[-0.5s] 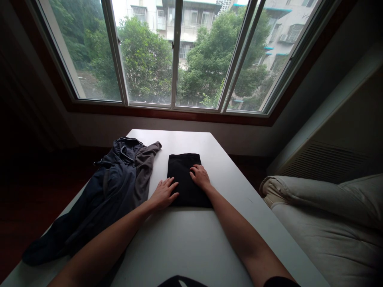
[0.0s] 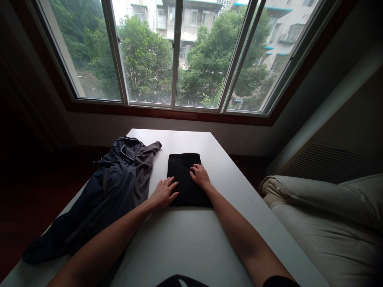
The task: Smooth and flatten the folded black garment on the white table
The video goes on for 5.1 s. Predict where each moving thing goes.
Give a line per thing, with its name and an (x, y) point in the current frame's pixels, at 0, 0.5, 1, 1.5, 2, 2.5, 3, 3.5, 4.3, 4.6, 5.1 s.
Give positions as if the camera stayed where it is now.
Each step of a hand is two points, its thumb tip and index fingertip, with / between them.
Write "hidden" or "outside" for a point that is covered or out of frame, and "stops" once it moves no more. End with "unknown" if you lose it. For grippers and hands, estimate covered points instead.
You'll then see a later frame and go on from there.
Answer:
folded black garment: (186, 179) (186, 179) (186, 179) (186, 179) (186, 179) (186, 178) (186, 194) stops
left hand: (178, 194)/(179, 183) (178, 193)/(179, 183) (178, 194)/(179, 184) (180, 196)/(184, 191) (183, 209)/(183, 203) (183, 203)/(182, 202) (189, 230)/(186, 231) (184, 203)/(183, 203) (174, 189)/(174, 179) (174, 187)/(174, 178) (177, 186)/(177, 179)
right hand: (191, 172)/(190, 170) (191, 172)/(190, 170) (191, 171)/(193, 164) (194, 170)/(195, 163) (195, 169)/(197, 163) (197, 168)/(197, 164) (189, 171)/(186, 168) (185, 175)/(187, 165) (190, 171)/(192, 164) stops

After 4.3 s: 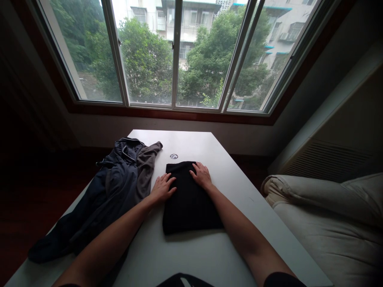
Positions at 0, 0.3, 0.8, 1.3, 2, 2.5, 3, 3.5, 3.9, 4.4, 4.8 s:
left hand: (175, 188)/(176, 179) (175, 187)/(175, 178) (178, 186)/(179, 178) (183, 185)/(185, 178) (179, 178)/(178, 171) stops
right hand: (191, 171)/(193, 164) (191, 171)/(192, 164) (191, 171)/(192, 165) (192, 171)/(192, 165) (187, 176)/(185, 167) unknown

